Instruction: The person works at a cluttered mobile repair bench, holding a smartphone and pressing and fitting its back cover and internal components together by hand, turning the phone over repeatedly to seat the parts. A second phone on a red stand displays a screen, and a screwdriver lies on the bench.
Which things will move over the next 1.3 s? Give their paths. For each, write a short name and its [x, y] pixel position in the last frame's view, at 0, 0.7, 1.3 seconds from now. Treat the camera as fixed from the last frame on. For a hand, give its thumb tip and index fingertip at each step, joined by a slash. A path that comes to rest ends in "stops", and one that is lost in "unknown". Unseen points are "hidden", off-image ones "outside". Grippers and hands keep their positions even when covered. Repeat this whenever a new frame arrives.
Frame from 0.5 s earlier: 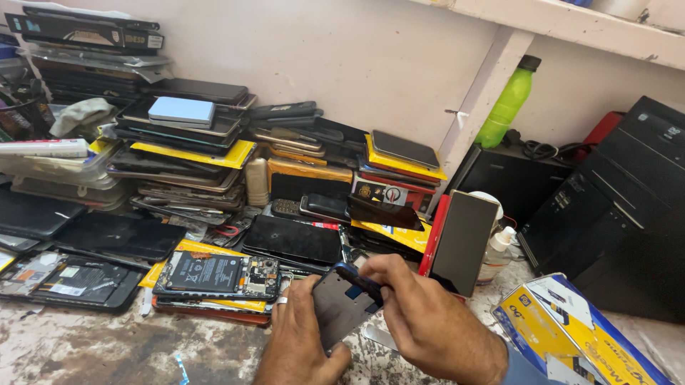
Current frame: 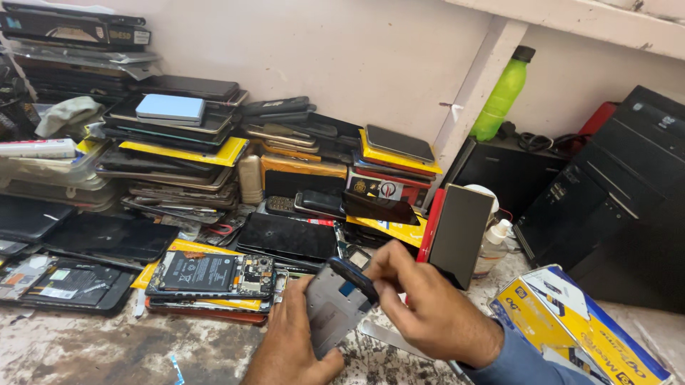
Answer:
blue smartphone with exposed metal frame: [337, 303] [298, 286] [294, 290]
left hand: [336, 351]/[307, 269] [313, 310]/[300, 274] [311, 313]/[295, 272]
right hand: [380, 287]/[377, 273] [348, 336]/[340, 309] [349, 332]/[341, 312]

